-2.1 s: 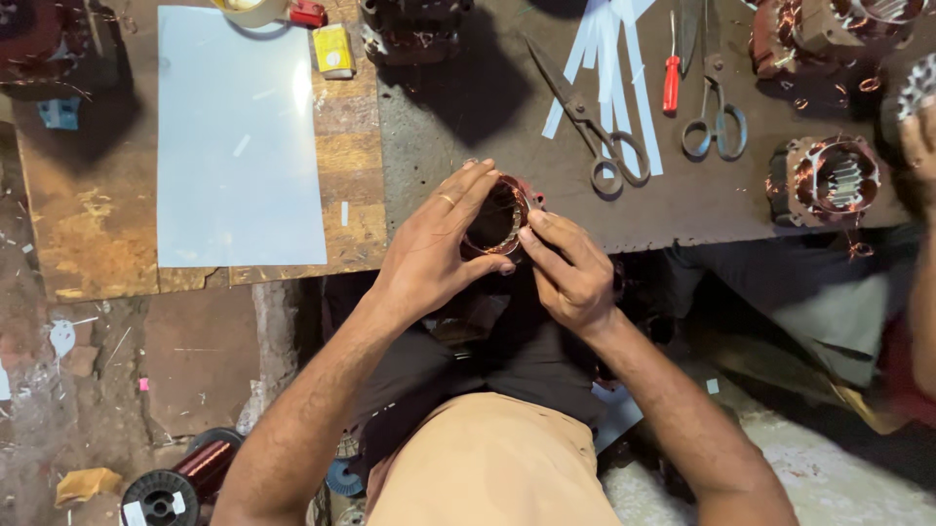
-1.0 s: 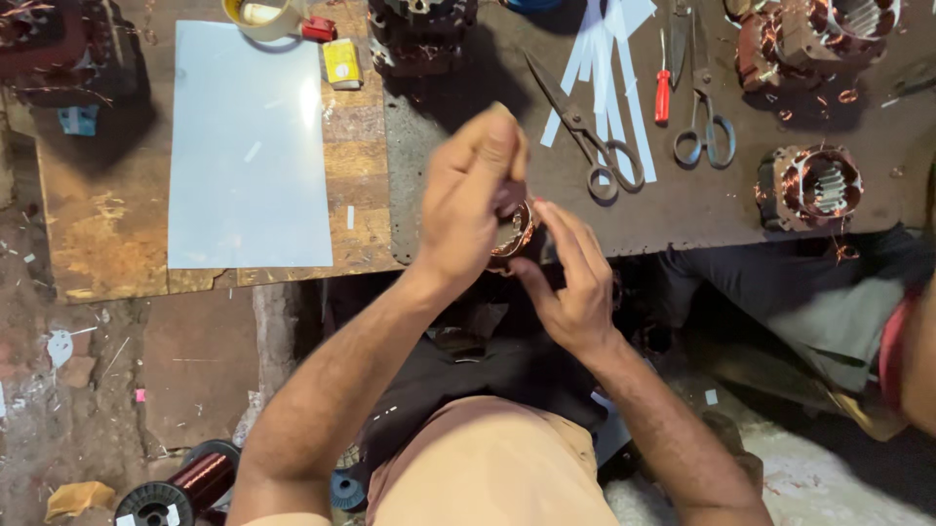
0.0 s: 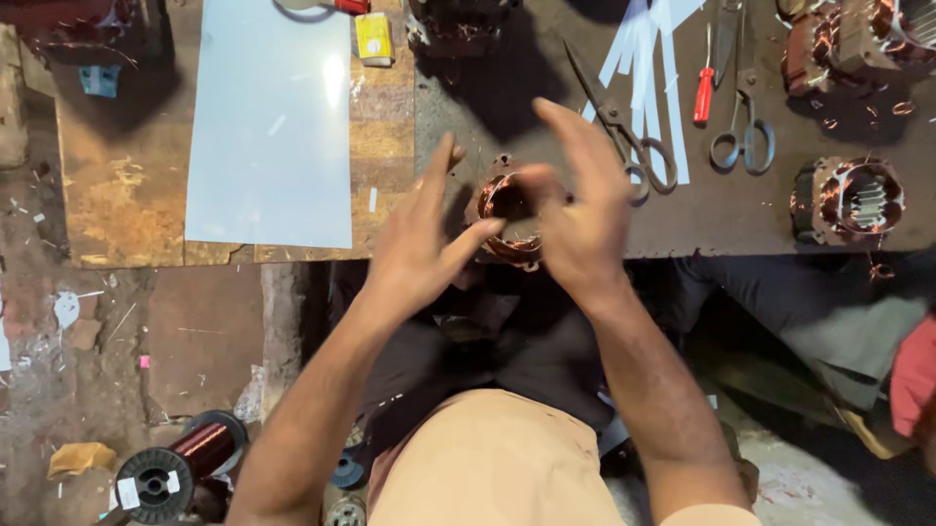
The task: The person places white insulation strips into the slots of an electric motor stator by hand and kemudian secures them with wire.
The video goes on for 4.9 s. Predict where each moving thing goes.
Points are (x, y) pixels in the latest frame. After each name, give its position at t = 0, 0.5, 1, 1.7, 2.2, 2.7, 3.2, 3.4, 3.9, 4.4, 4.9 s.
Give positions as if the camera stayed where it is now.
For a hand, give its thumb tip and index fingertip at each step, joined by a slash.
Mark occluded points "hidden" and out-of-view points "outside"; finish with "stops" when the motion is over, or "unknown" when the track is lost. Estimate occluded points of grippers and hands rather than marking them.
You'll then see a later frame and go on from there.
motor stator with copper windings: (513, 215) (513, 215) (513, 215) (513, 215) (529, 230) (555, 231) stops
left hand: (494, 223)/(454, 145) (410, 216)/(431, 202) (468, 263)/(476, 228) (483, 313)/(491, 319) (482, 271)/(505, 290) (493, 245)/(537, 265) (536, 324)/(540, 337) (526, 297)/(543, 302) (524, 301)/(537, 313) (521, 309)/(524, 288) (545, 312)/(554, 299)
right hand: (521, 182)/(545, 119) (562, 300)/(576, 263) (552, 299)/(584, 252) (580, 316)/(571, 309) (516, 280)/(539, 245) (557, 317)/(559, 313) (555, 307)/(541, 291) (575, 291)/(559, 291) (550, 338)/(545, 329) (550, 344)/(550, 333) (563, 368)/(566, 359)

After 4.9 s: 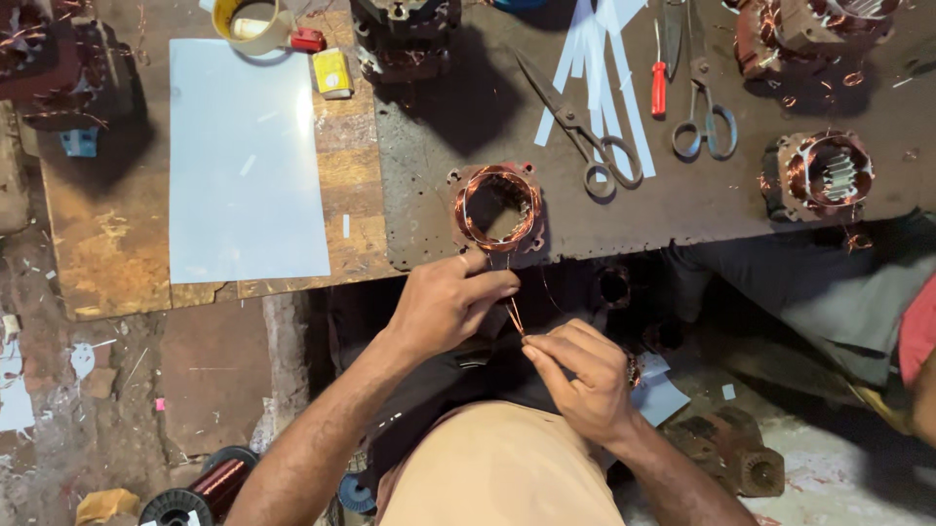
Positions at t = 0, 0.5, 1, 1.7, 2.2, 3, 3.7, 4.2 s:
left hand: (510, 296)/(516, 282) (502, 284)/(515, 275) (500, 296)/(512, 276) (495, 302)/(498, 288) (455, 308)/(467, 298) (475, 274)/(493, 295) (432, 256)/(477, 275) (486, 323)/(494, 335)
right hand: (532, 348)/(533, 338) (503, 300)/(500, 292) (505, 299)/(501, 294) (550, 268)/(548, 250) (493, 305)/(491, 284) (503, 347)/(498, 333) (470, 329)/(470, 320) (482, 309)/(478, 288)

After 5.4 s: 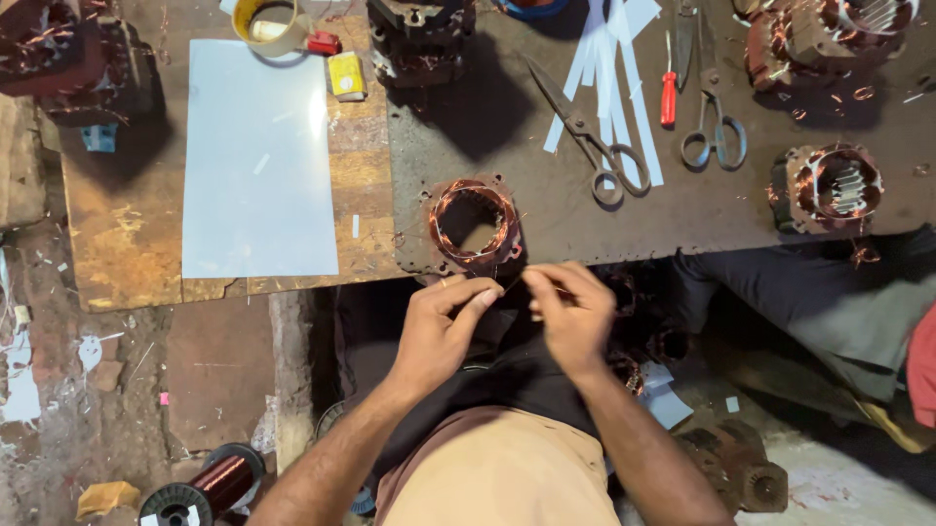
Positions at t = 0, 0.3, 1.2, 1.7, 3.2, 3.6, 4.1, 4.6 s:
motor stator with copper windings: (474, 225) (474, 225) (463, 233) (461, 229) (446, 217) stops
left hand: (491, 298)/(496, 288) (480, 314)/(494, 289) (438, 311)/(416, 269) (485, 312)/(498, 296) (490, 346)/(488, 343) (456, 298)/(447, 254) (449, 288)/(452, 236) (450, 282)/(468, 280)
right hand: (527, 285)/(524, 281) (504, 321)/(502, 312) (502, 298)/(499, 274) (477, 250)/(484, 229) (463, 294)/(488, 271) (467, 288)/(477, 270) (473, 283)/(499, 250) (462, 334)/(466, 327)

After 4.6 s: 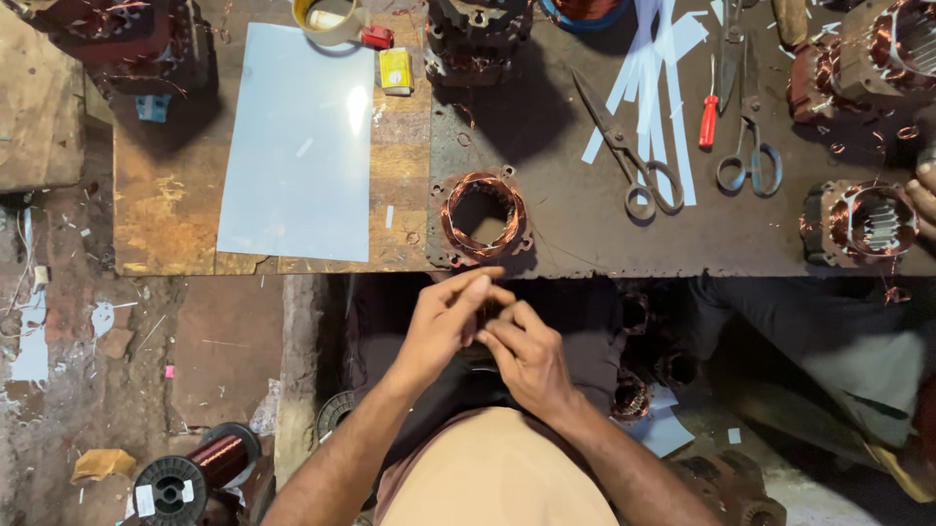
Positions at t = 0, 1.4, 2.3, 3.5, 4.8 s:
left hand: (479, 281)/(495, 280) (481, 281)/(506, 298) (490, 294)/(492, 283) (475, 308)/(503, 287) (499, 303)/(518, 304)
right hand: (485, 333)/(489, 327) (513, 334)/(512, 327) (545, 316)/(547, 310) (516, 320)/(514, 313) (493, 267)/(498, 249)

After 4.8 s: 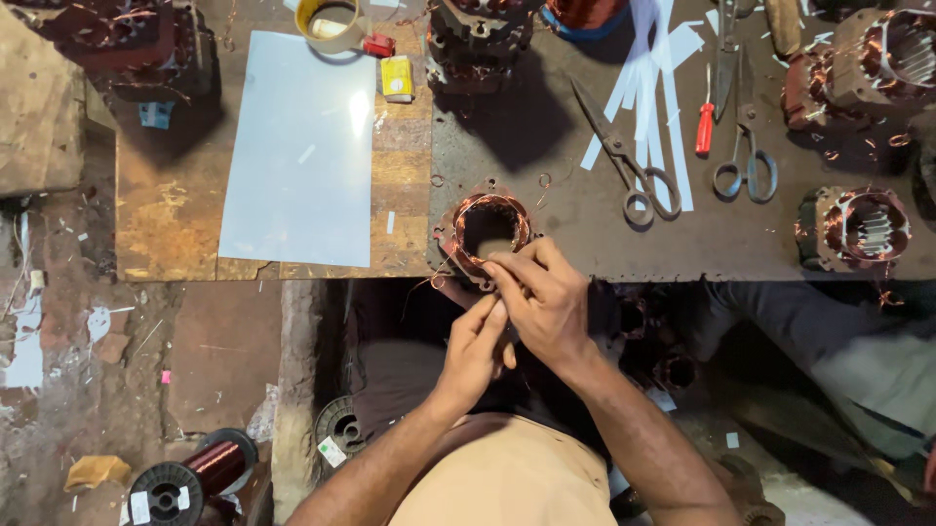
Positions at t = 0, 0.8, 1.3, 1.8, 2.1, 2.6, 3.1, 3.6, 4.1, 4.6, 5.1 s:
left hand: (498, 305)/(516, 307) (515, 298)/(525, 321) (482, 283)/(507, 279) (474, 276)/(503, 283) (510, 322)/(515, 337) (498, 301)/(502, 287) (491, 292)/(501, 284) (490, 304)/(501, 284) (483, 308)/(502, 288) (471, 288)/(467, 281) (444, 281)/(441, 274)
right hand: (492, 269)/(497, 252) (545, 330)/(536, 320) (549, 282)/(534, 284) (507, 344)/(507, 335) (516, 308)/(512, 292) (515, 349)/(517, 341) (496, 312)/(495, 304) (498, 310)/(495, 300) (513, 325)/(511, 315) (518, 294)/(506, 292) (511, 286)/(499, 288)

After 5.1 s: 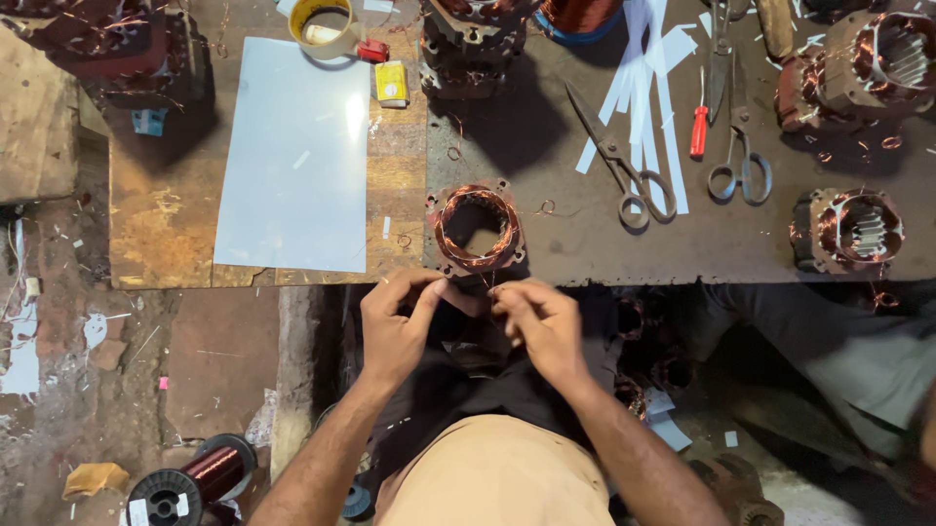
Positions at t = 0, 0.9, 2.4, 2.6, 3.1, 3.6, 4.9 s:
motor stator with copper windings: (477, 229) (477, 229) (473, 231) (474, 235) (496, 252) (562, 258) (571, 258)
left hand: (441, 286)/(438, 278) (436, 278)/(433, 270) (436, 281)/(435, 269) (436, 282)/(434, 272) (439, 289)/(438, 272) (435, 281)/(439, 271) (427, 265)/(432, 258)
right hand: (508, 290)/(497, 292) (534, 267)/(507, 239) (476, 197)/(492, 192) (474, 208)/(500, 180) (512, 234)/(533, 208) (586, 241)/(610, 225) (567, 314)/(572, 273)

